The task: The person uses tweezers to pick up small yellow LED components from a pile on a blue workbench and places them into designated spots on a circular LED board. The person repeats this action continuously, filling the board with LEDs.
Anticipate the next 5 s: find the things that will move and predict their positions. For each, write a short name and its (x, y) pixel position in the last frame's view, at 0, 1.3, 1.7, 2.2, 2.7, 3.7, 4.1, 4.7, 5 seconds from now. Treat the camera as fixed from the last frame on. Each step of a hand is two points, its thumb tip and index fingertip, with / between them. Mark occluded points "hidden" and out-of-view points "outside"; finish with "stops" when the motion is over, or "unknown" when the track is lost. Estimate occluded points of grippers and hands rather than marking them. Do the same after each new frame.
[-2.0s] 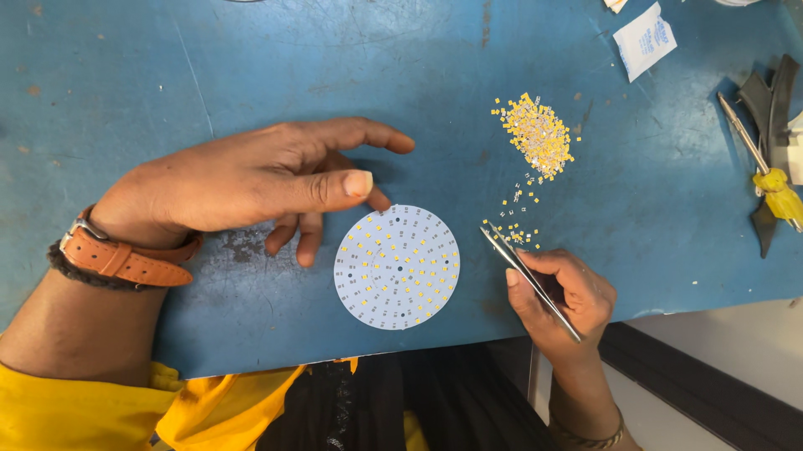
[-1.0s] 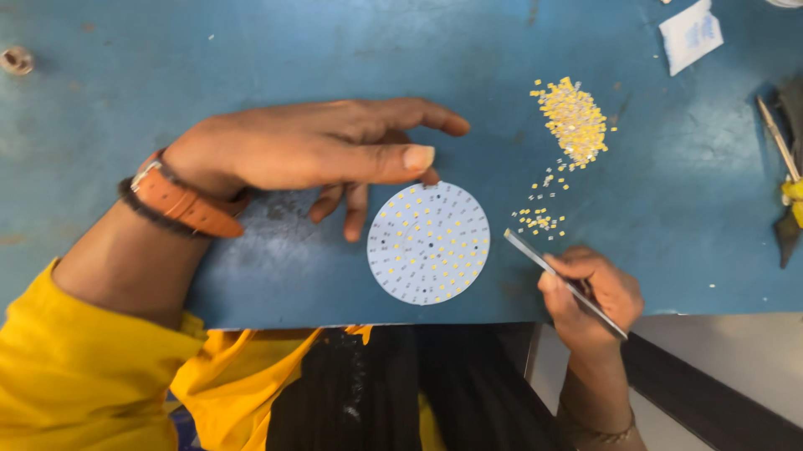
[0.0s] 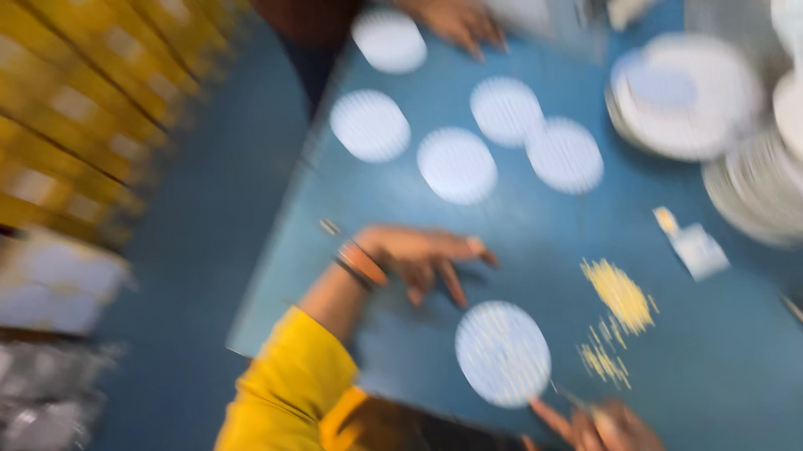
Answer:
metal tweezers: (585, 407) (536, 353) (543, 363) outside outside outside outside (659, 439) outside
round white LED board with yellow LEDs: (502, 353) (502, 353) (502, 353) (502, 353) (496, 366) (494, 370) stops
left hand: (480, 245)/(486, 262) (488, 235)/(513, 254) (516, 207)/(524, 237) (530, 254)/(530, 273) (550, 269)/(543, 281) (526, 276)/(535, 287) (533, 274)/(537, 287) (545, 271)/(545, 285) (562, 277)/(556, 293)
right hand: (584, 368)/(584, 378) (538, 340)/(539, 343) (532, 342)/(534, 344) (568, 447)/(576, 441) outside (615, 435)/(629, 428) outside/(607, 447) (671, 437)/(658, 447) (595, 446)/(595, 441)

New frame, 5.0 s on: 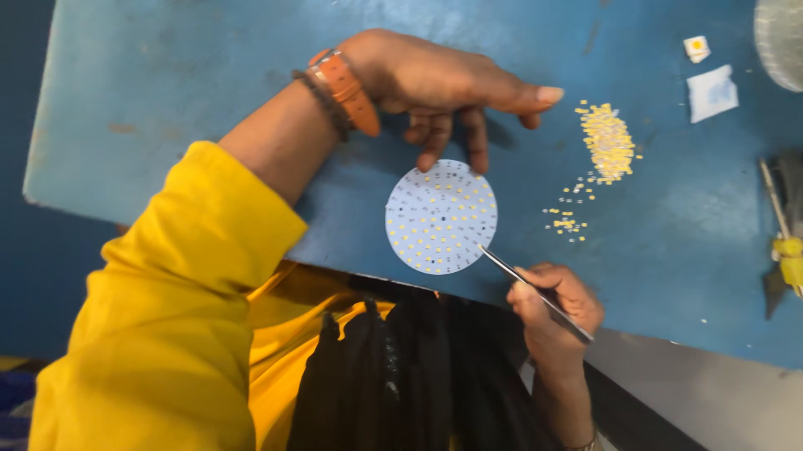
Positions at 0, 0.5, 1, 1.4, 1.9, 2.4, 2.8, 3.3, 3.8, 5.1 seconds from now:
metal tweezers: (536, 293) (528, 263) (571, 274) (576, 273) (573, 273) (561, 287) (519, 281) (570, 271) (570, 277) (586, 278)
left hand: (549, 97)/(522, 125) (553, 104)/(525, 119) (540, 115)/(516, 128) (522, 116)/(511, 131) (525, 120)/(512, 128) (527, 118)/(511, 133) (539, 118)/(514, 129) (523, 119)/(510, 131) (515, 121)/(509, 127) (513, 124)/(505, 130)
right hand: (521, 281)/(521, 276) (505, 265)/(513, 246) (548, 265)/(557, 248) (559, 261)/(571, 249) (552, 264)/(566, 252) (535, 277)/(542, 263) (496, 280)/(503, 262) (544, 262)/(554, 251) (551, 267)/(562, 256) (567, 263)/(580, 254)

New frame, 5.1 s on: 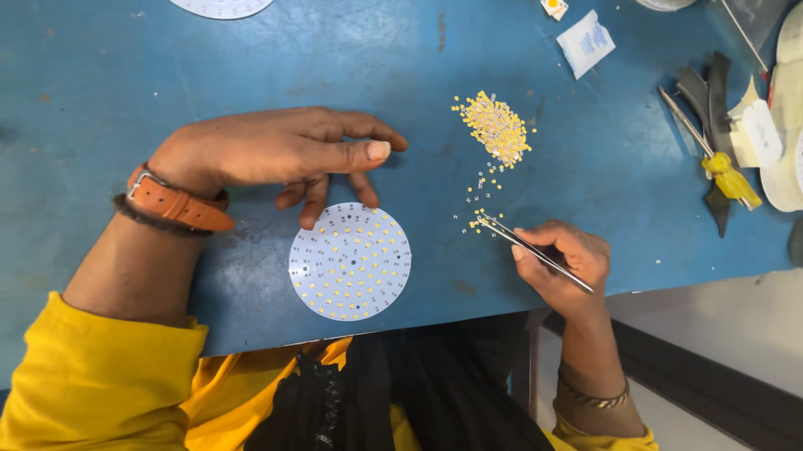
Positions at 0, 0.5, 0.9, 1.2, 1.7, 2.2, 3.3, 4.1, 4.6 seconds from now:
metal tweezers: (536, 253) (534, 250) (526, 253) (526, 250) (523, 249) (429, 287) (428, 261) (419, 244) (413, 225)
round white LED board with yellow LEDs: (350, 261) (347, 262) (349, 260) (351, 259) (368, 246) (380, 236) (370, 242) (345, 229) (345, 229)
left hand: (385, 150)/(402, 140) (381, 149)/(402, 140) (381, 149)/(401, 140) (385, 150)/(401, 140) (402, 134)/(408, 136) (412, 123)/(417, 131) (403, 137)/(403, 136) (261, 54)/(325, 70) (255, 65)/outside
right hand: (514, 244)/(523, 231) (510, 241)/(521, 229) (502, 250)/(512, 232) (502, 247)/(514, 228) (498, 242)/(503, 233) (407, 265)/(417, 257) (391, 249)/(404, 234) (385, 231)/(398, 201) (383, 219)/(393, 198)

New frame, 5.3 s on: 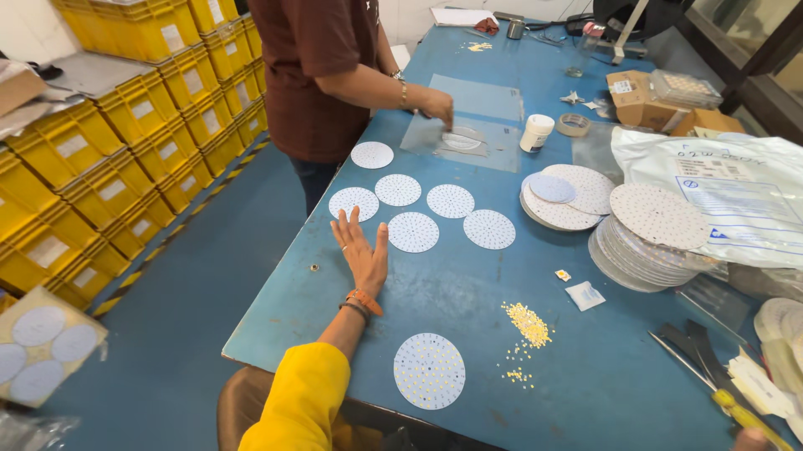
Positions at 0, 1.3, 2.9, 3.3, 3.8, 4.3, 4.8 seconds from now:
metal tweezers: hidden (653, 413) (560, 413) (558, 411) (608, 415) (612, 436) (615, 444)
left hand: (391, 212)/(354, 189) (326, 401)/(327, 421) outside outside outside (397, 450)/outside (386, 439)/(395, 436)
right hand: (781, 428)/(789, 411) (617, 382)/(639, 376) (539, 407)/(557, 383) (536, 401)/(555, 378) (599, 407)/(613, 381) (595, 405)/(598, 393) (605, 420)/(606, 402)

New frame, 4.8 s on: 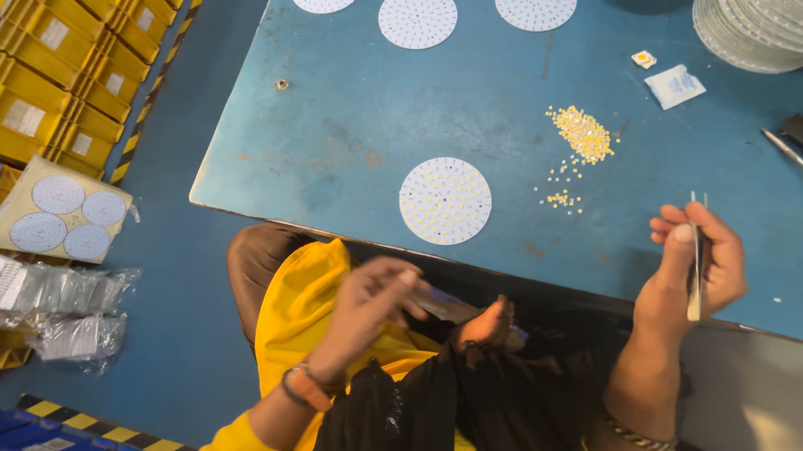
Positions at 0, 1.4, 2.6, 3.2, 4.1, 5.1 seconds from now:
metal tweezers: (696, 257) (599, 187) (559, 288) (533, 295) (481, 301) (530, 258)
round white LED board with yellow LEDs: (445, 200) (432, 212) (428, 203) (437, 206) (439, 216) (432, 216)
left hand: (404, 269)/(415, 266) (432, 75)/(460, 121) (451, 92)/(482, 128) (463, 92)/(485, 131) (457, 96)/(478, 130) (436, 102)/(468, 132)
right hand: (690, 230)/(692, 210) (602, 175)/(576, 154) (540, 267)/(552, 264) (513, 276)/(524, 273) (465, 284)/(480, 279) (511, 241)/(528, 236)

